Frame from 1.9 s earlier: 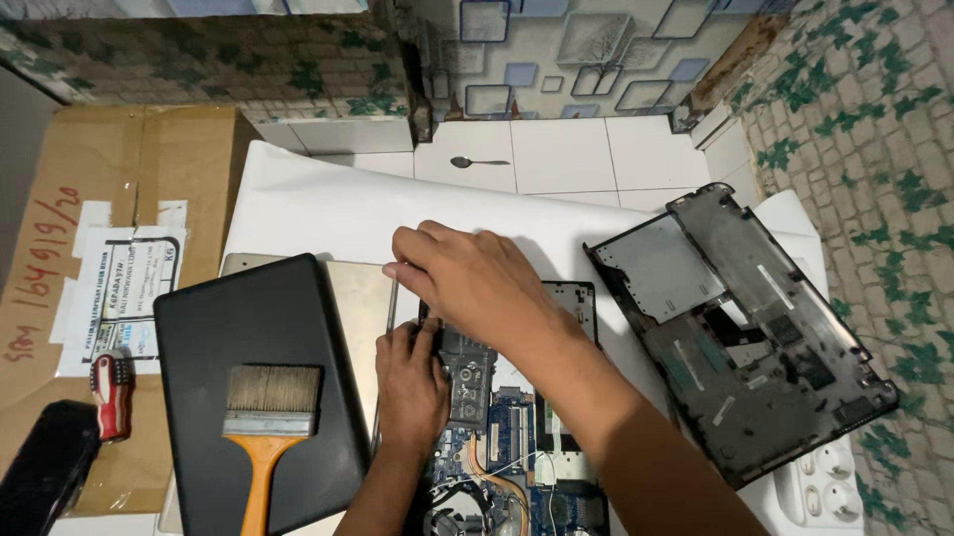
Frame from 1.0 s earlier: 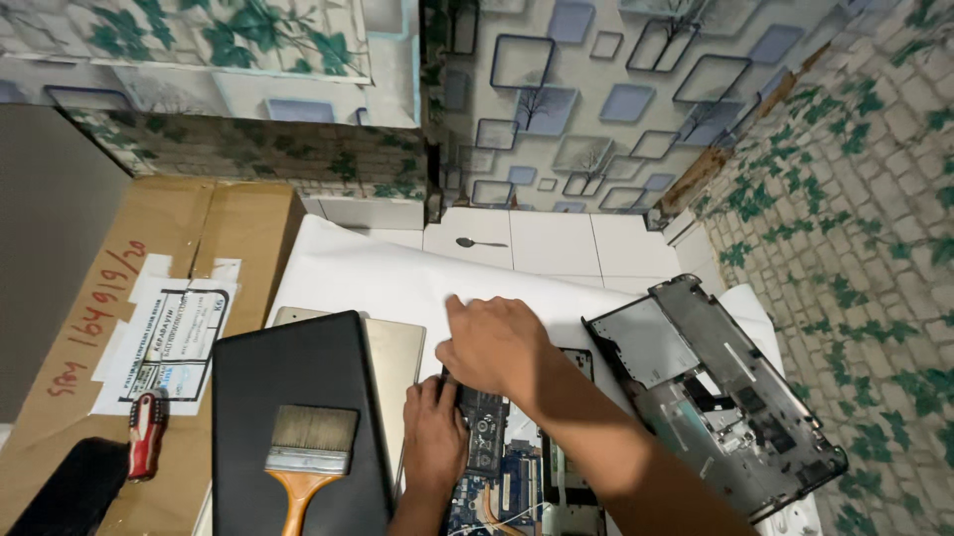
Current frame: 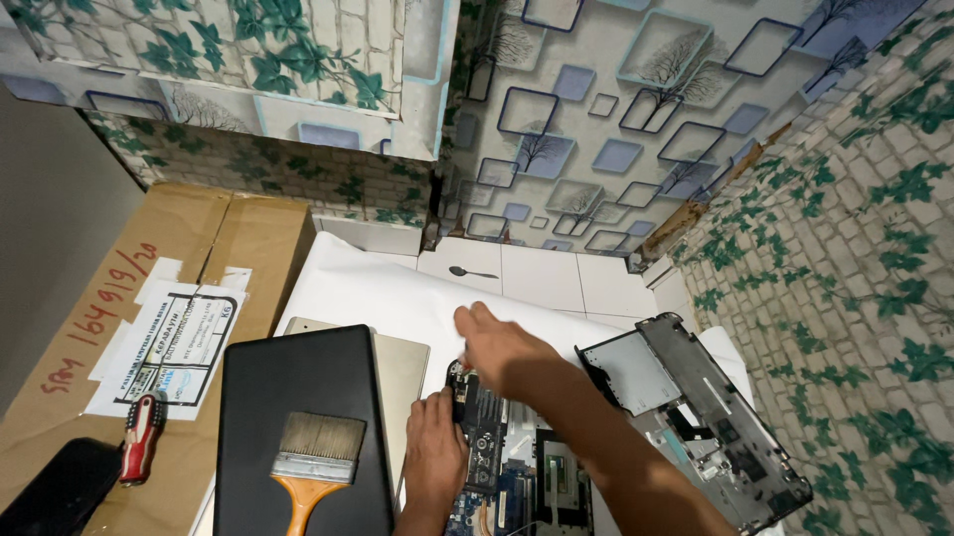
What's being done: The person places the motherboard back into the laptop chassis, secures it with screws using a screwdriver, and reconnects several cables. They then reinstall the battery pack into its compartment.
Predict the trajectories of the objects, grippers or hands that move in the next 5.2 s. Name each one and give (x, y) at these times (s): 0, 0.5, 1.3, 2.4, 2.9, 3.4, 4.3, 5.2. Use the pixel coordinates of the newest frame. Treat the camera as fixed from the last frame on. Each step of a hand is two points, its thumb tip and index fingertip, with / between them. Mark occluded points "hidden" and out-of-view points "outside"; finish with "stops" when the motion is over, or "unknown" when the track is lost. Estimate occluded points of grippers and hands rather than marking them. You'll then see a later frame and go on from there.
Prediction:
red and black screwdriver: hidden (468, 363) hidden (477, 367) (474, 359) (560, 327) (519, 359) (521, 364)
right hand: (483, 355)/(470, 350) (454, 342)/(475, 341) (444, 355)/(455, 348) (479, 354)/(479, 362) (467, 371)/(473, 362) (560, 365)/(563, 344) (486, 403)/(512, 399) (504, 404)/(513, 407)

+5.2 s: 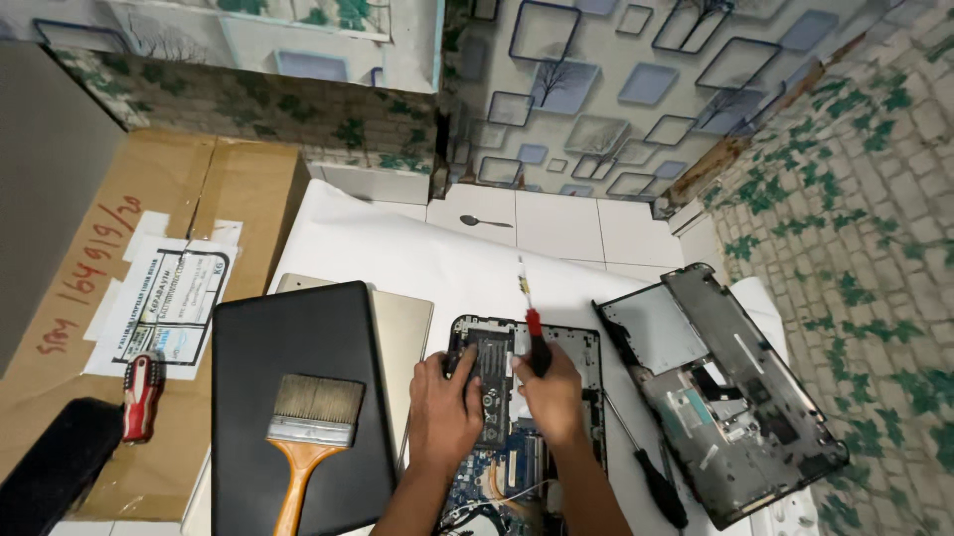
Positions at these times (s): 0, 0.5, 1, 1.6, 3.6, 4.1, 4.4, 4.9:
red and black screwdriver: (532, 320) (601, 488) outside outside hidden hidden (599, 527) outside
left hand: (472, 379)/(471, 345) (506, 389)/(473, 342) (464, 413)/(466, 356) (474, 467)/(485, 419) (497, 453)/(501, 404) (499, 473)/(483, 423) (488, 469)/(478, 424) (511, 506)/(507, 449)
right hand: (514, 361)/(524, 364) (584, 500)/(595, 498) outside outside unknown

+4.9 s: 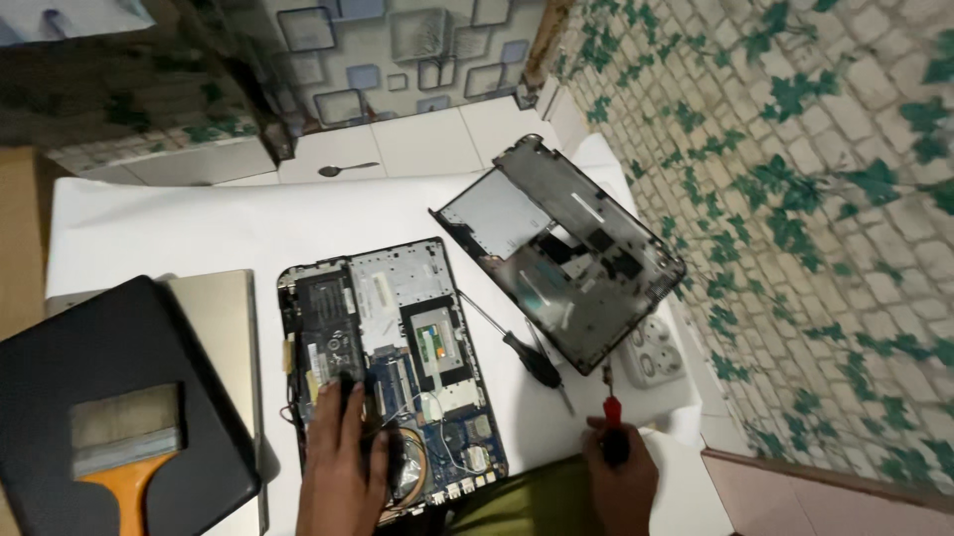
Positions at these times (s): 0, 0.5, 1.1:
red and black screwdriver: (611, 408) (574, 374) (549, 385)
left hand: (381, 436)/(360, 386) (409, 479)/(406, 429) (414, 477)/(416, 436)
right hand: (589, 436)/(594, 426) (563, 398)/(574, 396) (561, 404)/(565, 381)

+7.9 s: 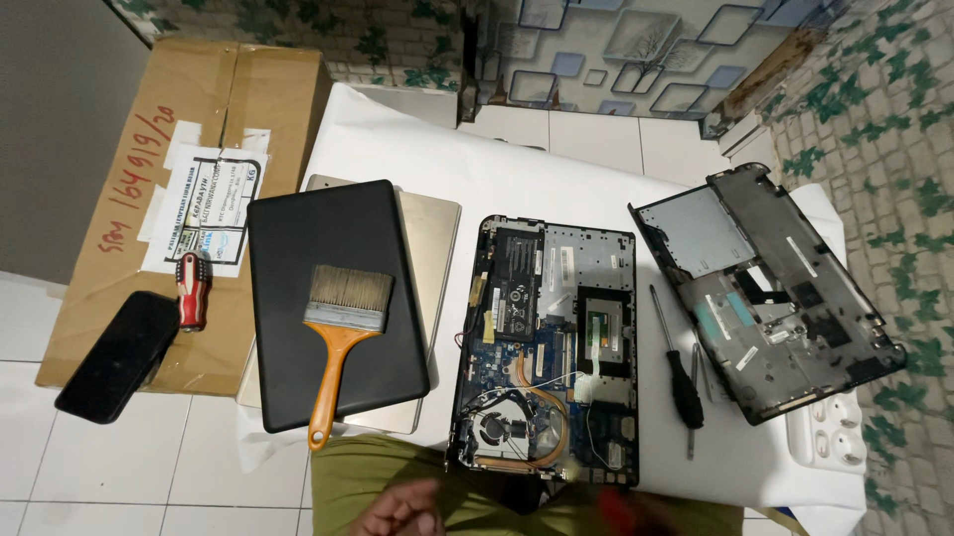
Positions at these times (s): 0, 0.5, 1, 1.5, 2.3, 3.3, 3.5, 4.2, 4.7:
red and black screwdriver: hidden (633, 445) (629, 444) (665, 462) (485, 420) (528, 431) (531, 434) (551, 452) (554, 452)
left hand: (423, 530)/(437, 495) (456, 496)/(450, 449) (439, 476)/(446, 449) (421, 473)/(427, 471) (434, 467)/(447, 461) (473, 462)/(470, 463) (478, 461)/(468, 460) stops

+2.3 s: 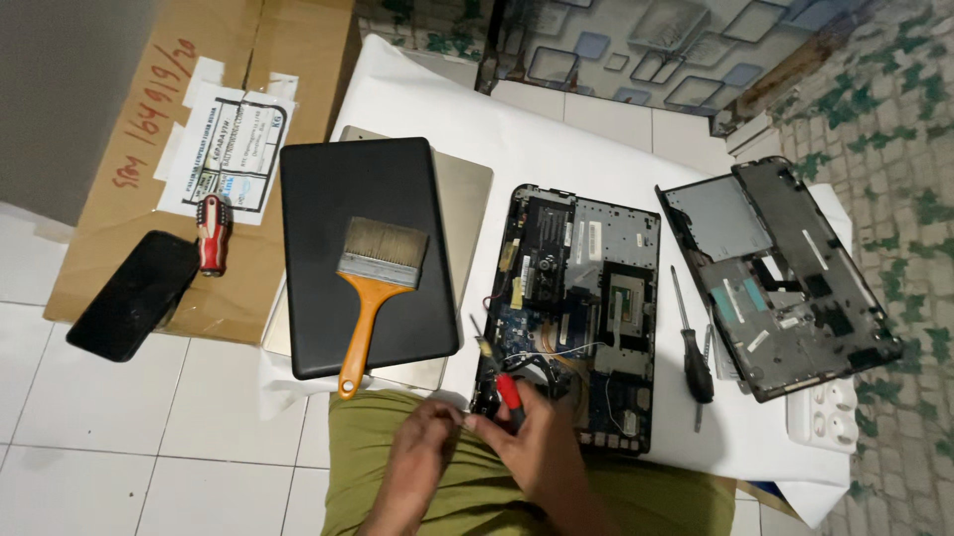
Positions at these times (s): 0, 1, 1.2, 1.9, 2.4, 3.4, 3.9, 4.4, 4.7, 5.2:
red and black screwdriver: (505, 387) (543, 401) (545, 404) (562, 423) (563, 423) (587, 422) (570, 413) (614, 434) (627, 438) (565, 425)
left hand: (449, 430)/(461, 425) (485, 428)/(481, 429) (491, 427)/(481, 426) (500, 422)/(475, 426) (500, 422)/(477, 427) (497, 417)/(475, 447) (503, 419)/(472, 440) (457, 413)/(477, 423) (448, 409)/(461, 402) (503, 445)/(508, 441)
right hand: (471, 422)/(496, 417) (520, 421)/(549, 429) (521, 421)/(549, 427) (541, 440)/(564, 420) (541, 441)/(562, 424) (550, 438)/(560, 450) (527, 428)/(555, 441) (578, 439)/(597, 454) (587, 442)/(611, 462) (547, 443)/(561, 404)

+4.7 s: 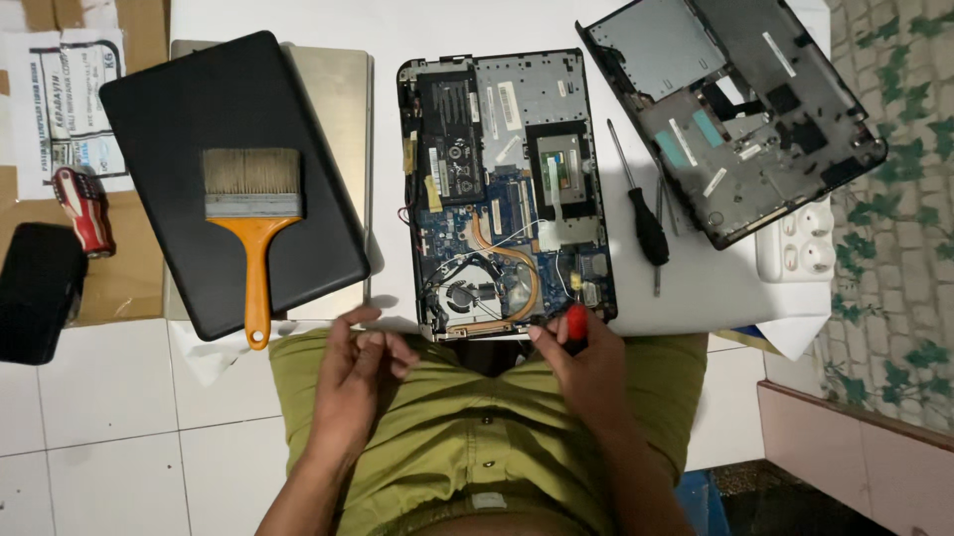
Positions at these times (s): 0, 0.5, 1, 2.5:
red and black screwdriver: (575, 320) (510, 321) (511, 330) (559, 374)
left hand: (377, 334)/(390, 325) (439, 357)/(444, 352) (428, 390)/(440, 385) (444, 316)/(454, 309)
right hand: (535, 334)/(561, 348) (494, 344)/(501, 302) (511, 332)/(512, 322) (561, 356)/(568, 371)

